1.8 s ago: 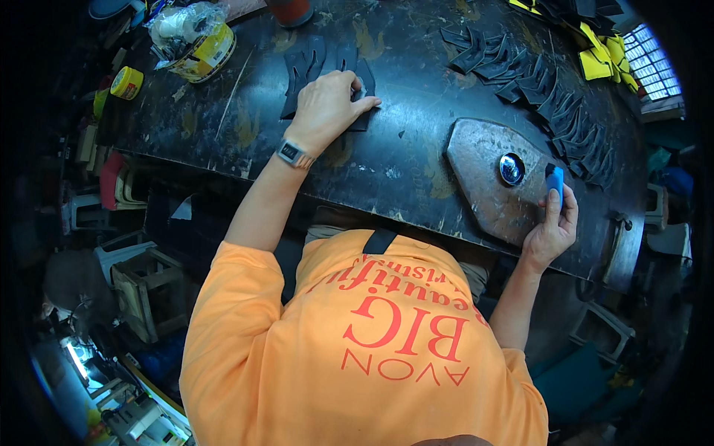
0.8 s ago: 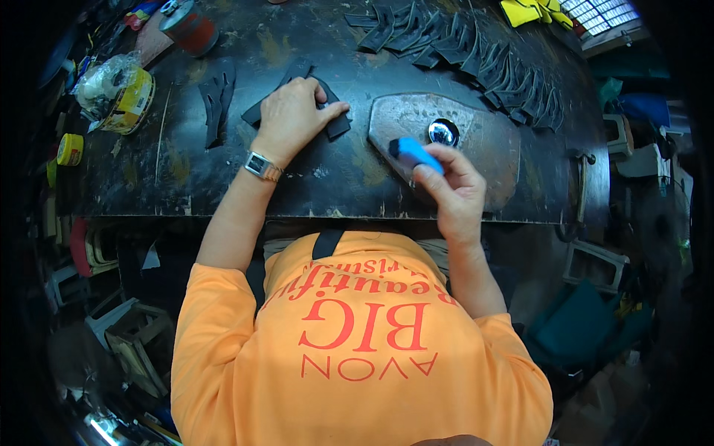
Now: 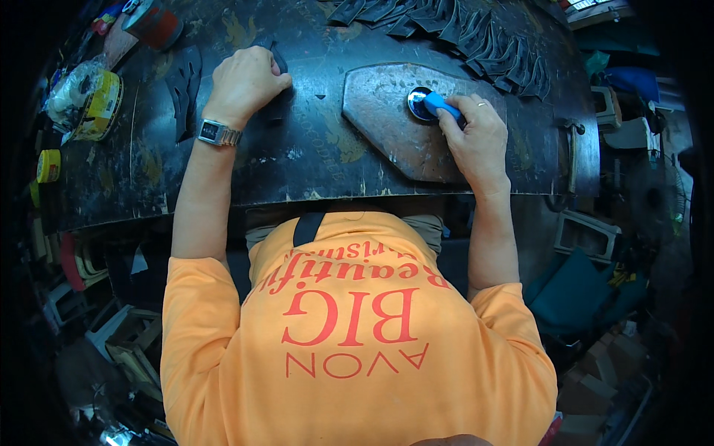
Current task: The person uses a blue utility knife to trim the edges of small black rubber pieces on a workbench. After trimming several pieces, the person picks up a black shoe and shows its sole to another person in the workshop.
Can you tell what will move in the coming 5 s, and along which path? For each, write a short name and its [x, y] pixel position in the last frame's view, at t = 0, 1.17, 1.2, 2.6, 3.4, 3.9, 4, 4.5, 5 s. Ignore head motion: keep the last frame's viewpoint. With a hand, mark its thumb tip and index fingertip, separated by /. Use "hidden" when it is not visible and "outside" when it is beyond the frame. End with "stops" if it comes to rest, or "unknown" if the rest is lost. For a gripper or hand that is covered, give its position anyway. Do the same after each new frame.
blue hand tool with black tip: [440, 107] [365, 119] [366, 119] [380, 109] [376, 125] [383, 123] [384, 124] [381, 124] [402, 103]
curved black slotted rubber piece: [279, 80] [345, 73] [347, 74] [339, 110] [336, 109] [337, 109] [337, 109] [334, 108] [333, 103]
left hand: [283, 76]/[268, 76] [327, 74]/[329, 68] [333, 78]/[334, 72] [318, 92]/[312, 74] [316, 92]/[309, 79] [315, 91]/[308, 81] [314, 90]/[307, 81] [312, 88]/[304, 77] [306, 86]/[298, 74]
right hand: [444, 112]/[451, 104] [380, 136]/[379, 111] [377, 136]/[377, 111] [382, 123]/[392, 110] [385, 134]/[389, 125] [392, 134]/[396, 128] [392, 132]/[397, 126] [386, 135]/[393, 127] [405, 116]/[415, 105]

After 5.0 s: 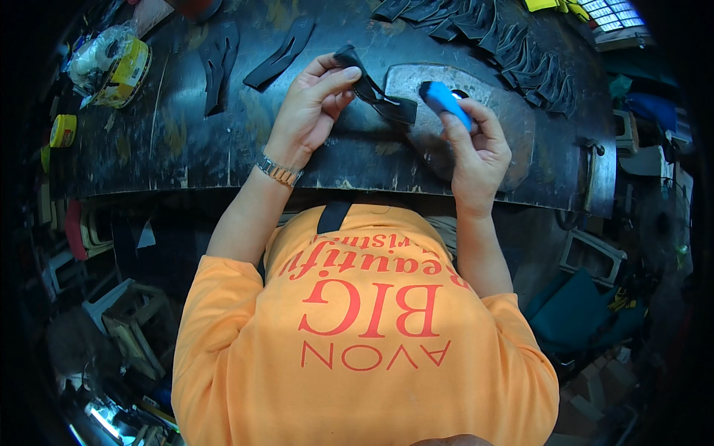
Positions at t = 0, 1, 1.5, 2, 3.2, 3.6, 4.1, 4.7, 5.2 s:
blue hand tool with black tip: [444, 104] [444, 100] [455, 98] [441, 119] [411, 137] [405, 139] [410, 136] [416, 131] [512, 108]
curved black slotted rubber piece: [375, 95] [403, 141] [396, 136] [380, 136] [379, 122] [385, 118] [389, 111] [390, 112] [384, 110]
left hand: [350, 75]/[342, 61] [403, 129]/[408, 123] [406, 114]/[402, 112] [401, 102]/[402, 101] [403, 95]/[400, 92] [400, 92]/[397, 86] [399, 91]/[394, 83] [396, 93]/[393, 86] [400, 86]/[399, 79]
right hand: [446, 117]/[456, 107] [457, 113]/[454, 100] [466, 111]/[463, 96] [443, 134]/[450, 117] [414, 149]/[413, 137] [410, 152]/[410, 139] [412, 145]/[414, 135] [419, 142]/[423, 135] [510, 119]/[514, 111]

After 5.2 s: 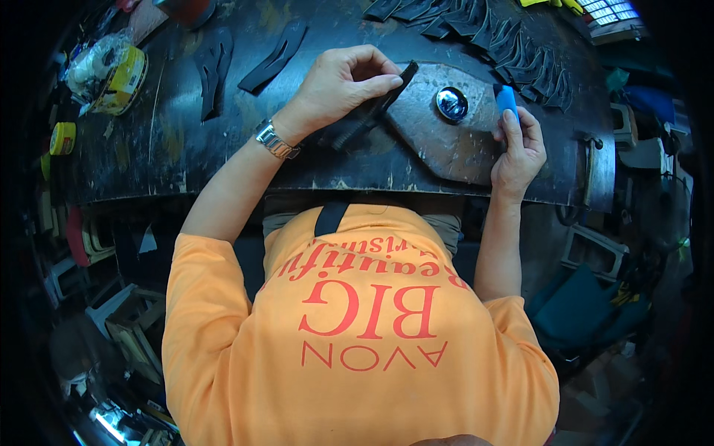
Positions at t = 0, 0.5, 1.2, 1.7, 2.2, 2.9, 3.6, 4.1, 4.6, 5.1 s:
blue hand tool with black tip: [507, 104] [497, 108] [502, 110] [500, 106] [490, 111] [505, 116] [493, 148] [497, 120] [504, 103] [497, 104]
curved black slotted rubber piece: [377, 109] [449, 16] [476, 60] [403, 150] [419, 112] [477, 108] [458, 138] [453, 143] [463, 67] [429, 6]
left hand: [392, 85]/[391, 78] outside [421, 55]/[435, 53] [393, 173]/[402, 192] [392, 117]/[399, 108] [446, 114]/[468, 124] [434, 152]/[454, 160] [431, 146]/[448, 167] [442, 56]/[443, 44] outside
right hand: [505, 114]/[509, 107] [499, 118]/[502, 111] [503, 122]/[507, 113] [502, 118]/[508, 108] [488, 123]/[496, 109] [507, 131]/[512, 116] [496, 160]/[501, 141] [498, 134]/[506, 119] [504, 109]/[508, 101] [497, 113]/[502, 103]

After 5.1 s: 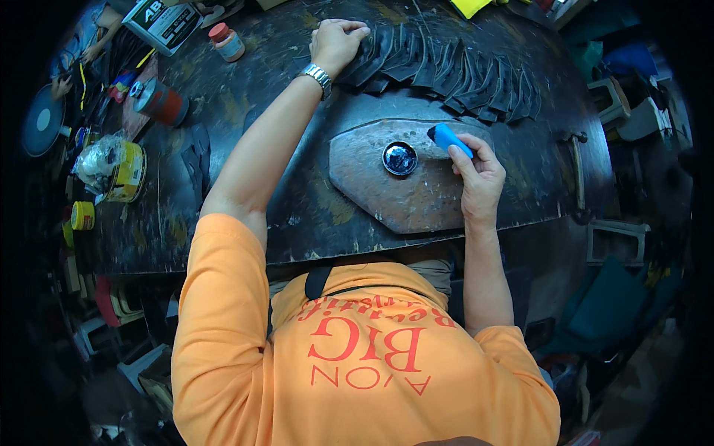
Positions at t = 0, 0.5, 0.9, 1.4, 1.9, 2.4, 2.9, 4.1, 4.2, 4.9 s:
blue hand tool with black tip: [450, 140] [456, 141] [465, 138] [405, 147] [366, 172] [360, 205] [365, 212] [366, 229] [366, 225] [355, 186]
curved black slotted rubber piece: [246, 148] [248, 147] [255, 146] [358, 183] [349, 202] [319, 155] [320, 173] [313, 193] [314, 191] [328, 201]
left hand: [368, 32]/[359, 26] [246, 134]/[238, 127] [256, 144]/[251, 138] [354, 179]/[354, 168] [347, 183]/[363, 188] [313, 159]/[332, 155] [308, 159]/[326, 160] [291, 167]/[298, 155] [293, 167]/[296, 157] [312, 179]/[307, 167]
right hand: [452, 150]/[456, 138] [461, 147]/[464, 134] [469, 148]/[473, 133] [416, 162]/[407, 140] [382, 182]/[375, 161] [370, 215]/[363, 193] [377, 214]/[369, 197] [378, 229]/[369, 215] [377, 230]/[368, 213] [362, 196]/[362, 183]

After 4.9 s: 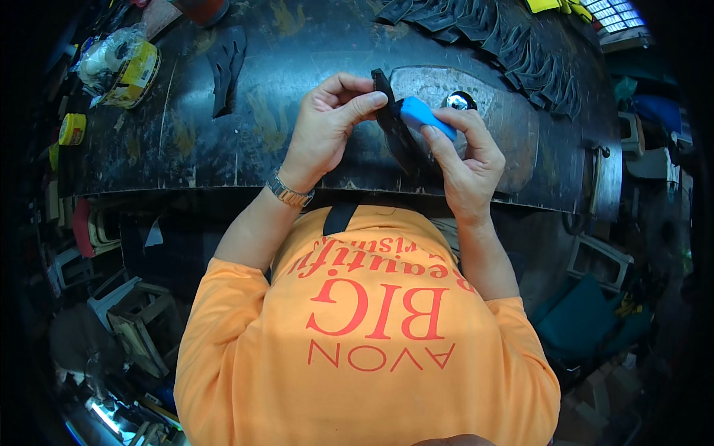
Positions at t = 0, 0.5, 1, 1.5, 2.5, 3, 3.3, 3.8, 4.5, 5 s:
blue hand tool with black tip: [425, 119] [425, 148] [466, 112] [461, 102] [443, 124] [431, 139] [428, 142] [412, 151] [525, 116] [526, 114]
curved black slotted rubber piece: [394, 126] [388, 122] [388, 99] [404, 144] [391, 129] [394, 127] [397, 125] [396, 121] [494, 43] [484, 48]
left hand: [376, 100]/[372, 87] [364, 93]/[362, 81] [353, 91]/[342, 81] [374, 105]/[378, 96] [404, 97]/[411, 96] [411, 94]/[414, 91] [416, 97]/[416, 91] [411, 96]/[406, 89] [508, 24]/[500, 22] [491, 35]/[490, 24]
right hand: [430, 132]/[435, 118] [431, 158]/[434, 148] [481, 125]/[475, 112] [475, 115]/[470, 97] [445, 139]/[449, 122] [432, 152]/[432, 137] [430, 151]/[430, 141] [418, 160]/[420, 148] [528, 125]/[530, 118] [528, 127]/[532, 117]

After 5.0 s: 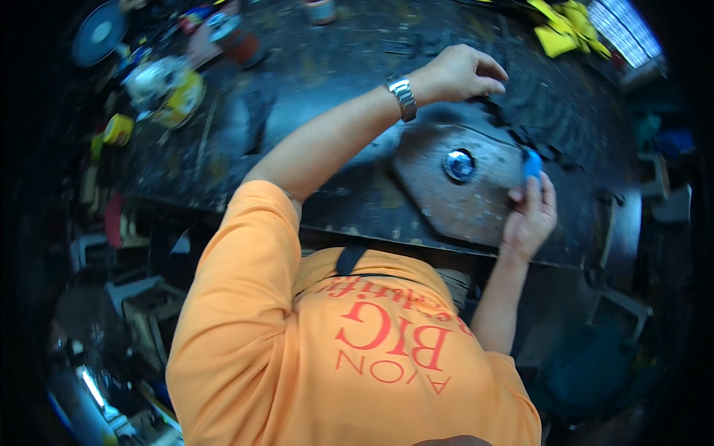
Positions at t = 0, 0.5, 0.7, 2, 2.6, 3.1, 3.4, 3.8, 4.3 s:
blue hand tool with black tip: [531, 167] [539, 165] [535, 166] [398, 209] [416, 191] [409, 170] [403, 168] [403, 178] [418, 185]
curved black slotted rubber piece: [257, 116] [258, 116] [254, 109] [374, 158] [360, 160] [371, 168] stops
left hand: [496, 87]/[497, 75] [257, 111]/[247, 108] [257, 106]/[252, 104] [354, 135]/[380, 126] [347, 140]/[351, 128] [359, 154]/[360, 142] [362, 155]/[362, 144] [362, 155]/[361, 142] [358, 151]/[357, 142]
right hand: [531, 180]/[537, 170] [540, 176]/[543, 166] [535, 180]/[540, 167] [405, 219]/[403, 203] [424, 203]/[423, 187] [412, 184]/[419, 167] [406, 179]/[412, 166] [408, 188]/[411, 178] [424, 194]/[425, 184]

